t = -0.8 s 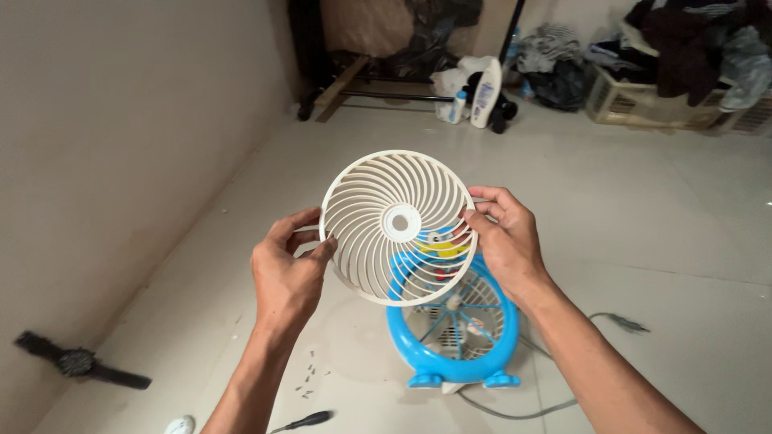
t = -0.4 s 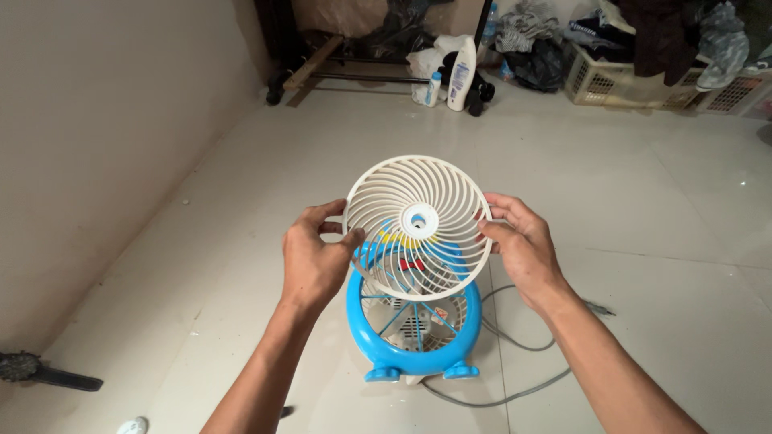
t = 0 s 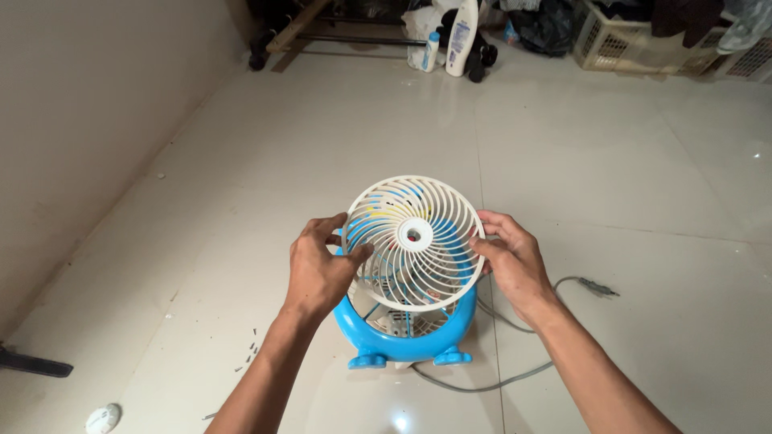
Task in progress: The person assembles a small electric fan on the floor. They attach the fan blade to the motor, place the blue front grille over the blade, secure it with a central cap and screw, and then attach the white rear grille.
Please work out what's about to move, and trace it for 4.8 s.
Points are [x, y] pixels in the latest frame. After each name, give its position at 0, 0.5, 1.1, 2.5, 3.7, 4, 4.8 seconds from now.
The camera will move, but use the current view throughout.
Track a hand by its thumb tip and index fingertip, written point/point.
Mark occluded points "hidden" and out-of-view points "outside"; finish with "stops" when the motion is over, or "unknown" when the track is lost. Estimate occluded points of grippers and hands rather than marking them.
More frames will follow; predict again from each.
white round spiral fan grille: [414, 241] [416, 276] [414, 275] [411, 273] [397, 281] stops
left hand: [369, 247]/[344, 214] [382, 275]/[356, 250] [378, 269]/[357, 251] [405, 299]/[380, 247] [330, 272]/[310, 226] [165, 288]/[135, 234] outside
right hand: [473, 240]/[471, 215] [468, 272]/[469, 255] [465, 263]/[465, 254] [426, 298]/[438, 251] [413, 269]/[446, 208] [294, 272]/[320, 205] outside

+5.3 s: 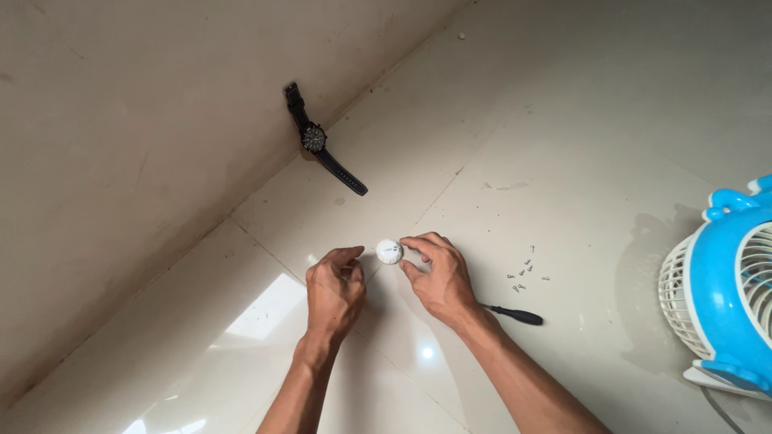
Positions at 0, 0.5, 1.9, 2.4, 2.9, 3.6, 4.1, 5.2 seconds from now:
small white round cap: [388, 251] [389, 252] outside outside outside outside outside outside
left hand: [354, 268]/[359, 249] [358, 265]/[360, 252] outside outside outside outside outside outside
right hand: [401, 265]/[401, 243] [387, 267]/[397, 240] outside outside outside outside outside outside

